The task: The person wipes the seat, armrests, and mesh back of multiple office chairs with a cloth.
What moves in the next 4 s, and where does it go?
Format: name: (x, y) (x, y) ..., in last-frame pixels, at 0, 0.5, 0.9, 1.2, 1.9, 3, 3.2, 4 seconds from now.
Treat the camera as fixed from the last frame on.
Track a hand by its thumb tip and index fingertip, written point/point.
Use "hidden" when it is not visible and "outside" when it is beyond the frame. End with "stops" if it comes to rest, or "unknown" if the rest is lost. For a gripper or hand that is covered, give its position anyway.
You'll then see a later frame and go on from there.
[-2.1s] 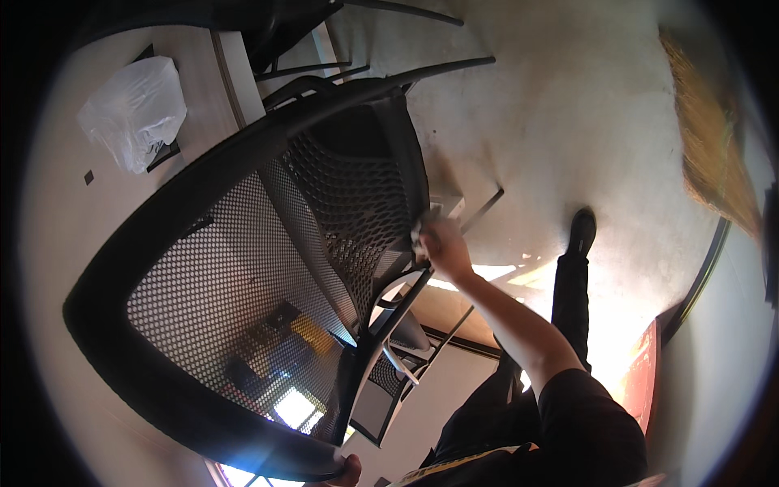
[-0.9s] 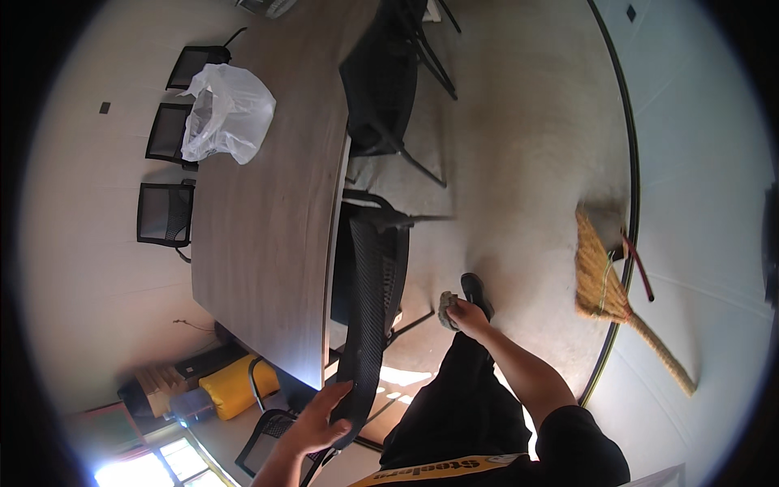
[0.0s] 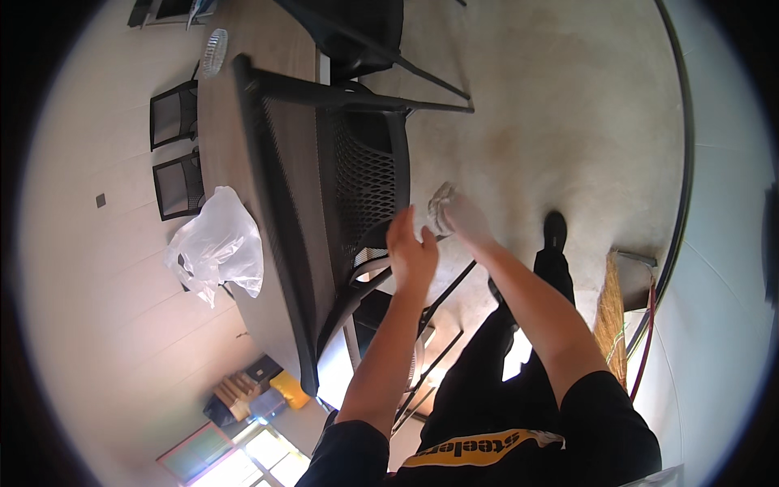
grey cleaning cloth: (442, 207) (387, 132) (400, 164) (387, 134) hidden (441, 141) (445, 91) outside
left hand: (427, 232)/(416, 211) (419, 239)/(397, 216) (399, 255)/(389, 240) (396, 256)/(390, 240) (393, 227)/(395, 235) (448, 214)/(427, 202) (460, 130)/(443, 119) (412, 43)/(391, 40)
right hand: (446, 207)/(449, 197) (392, 154)/(387, 135) (398, 179)/(396, 167) (391, 149)/(395, 131) (394, 259)/(398, 253) (438, 135)/(444, 135) (447, 84)/(451, 88) outside

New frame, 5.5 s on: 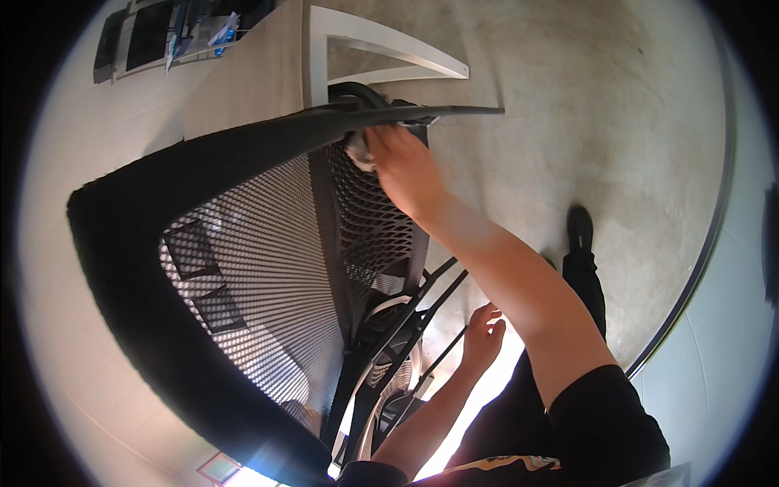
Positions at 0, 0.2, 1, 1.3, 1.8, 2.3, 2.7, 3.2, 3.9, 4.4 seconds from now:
grey cleaning cloth: (360, 149) (384, 147) (418, 248) (413, 186) (414, 216) (409, 268) (422, 278) (404, 153) (394, 290) (376, 313)
left hand: (500, 321)/(499, 300) (506, 324)/(505, 306) (463, 308)/(460, 295) (418, 268)/(403, 247) (407, 256)/(400, 241) (394, 289)/(385, 270) (393, 289)/(387, 273) (424, 306)/(420, 291) (508, 366)/(502, 354) (496, 364)/(497, 359)
right hand: (380, 151)/(373, 123) (405, 160)/(395, 131) (422, 248)/(431, 243) (418, 202)/(418, 176) (418, 216)/(425, 186) (405, 287)/(404, 264) (419, 282)/(427, 277) (410, 148)/(415, 135) (405, 296)/(404, 288) (386, 318)/(387, 305)

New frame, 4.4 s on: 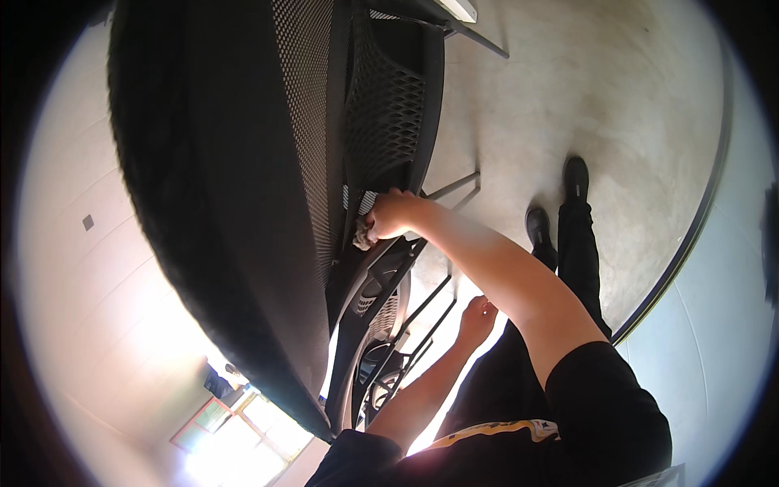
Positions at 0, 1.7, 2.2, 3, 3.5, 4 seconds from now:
grey cleaning cloth: (364, 233) (373, 225) (593, 156) hidden hidden hidden
left hand: (495, 303)/(495, 298) (492, 292)/(493, 289) (508, 281)/(513, 270) (738, 134)/(724, 86) unknown
right hand: (376, 237)/(376, 225) (398, 214)/(393, 206) (596, 182)/(602, 172) unknown

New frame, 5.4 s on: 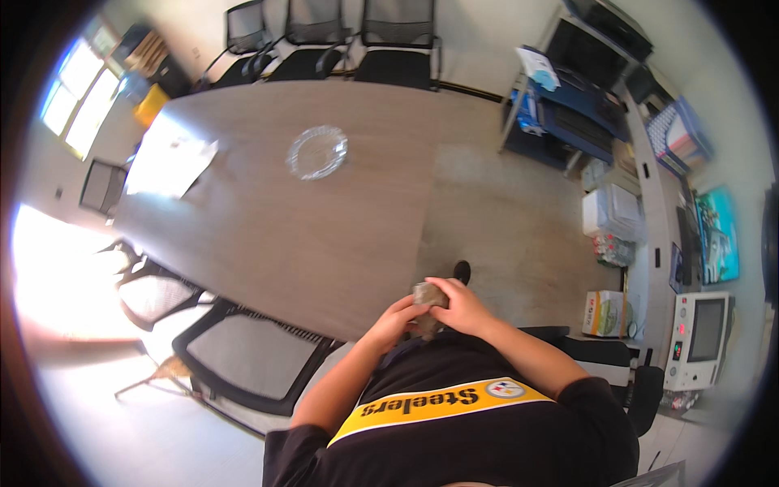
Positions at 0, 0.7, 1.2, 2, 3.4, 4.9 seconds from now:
grey cleaning cloth: (427, 304) (561, 174) (619, 174) (672, 219) hidden (672, 215)
left hand: (426, 305)/(433, 298) (541, 191)/(538, 191) (570, 159)/(568, 163) (608, 144)/(606, 149) (524, 80)/(519, 85) (547, 105)/(544, 109)
right hand: (434, 309)/(432, 278) (555, 180)/(544, 181) (608, 182)/(606, 190) (668, 228)/(673, 235) (611, 189)/(610, 193) (574, 249)/(573, 249)

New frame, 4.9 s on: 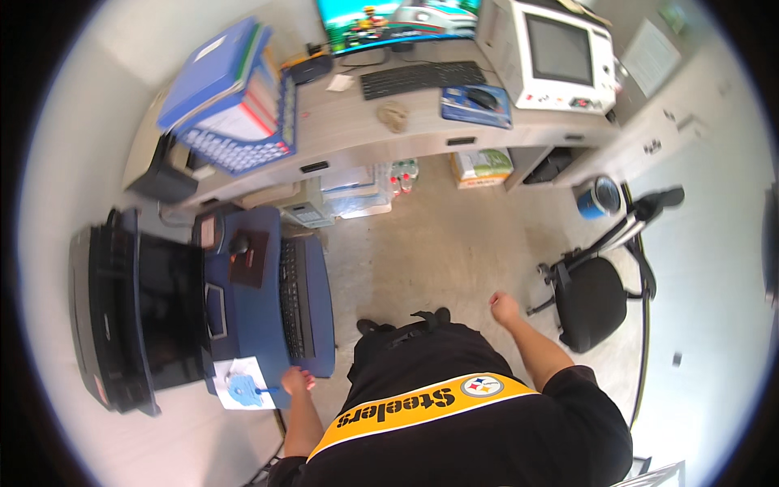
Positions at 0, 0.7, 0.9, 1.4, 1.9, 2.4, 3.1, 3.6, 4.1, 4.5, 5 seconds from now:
left hand: (294, 368)/(300, 368) (397, 241)/(395, 243) (449, 225)/(446, 226) (540, 302)/(536, 301) (580, 332)/(575, 332) (635, 365)/(631, 365) (658, 339)/(655, 338) (666, 390)/(663, 389) (663, 419)/(661, 417) (657, 451)/(655, 450) outside
right hand: (495, 305)/(492, 303) (512, 394)/(510, 393) (483, 415)/(483, 412) (475, 428)/(474, 424) (555, 433)/(554, 429) (615, 428)/(612, 425) (666, 399)/(662, 397) (630, 431)/(627, 429) (610, 481)/(609, 480) outside outside

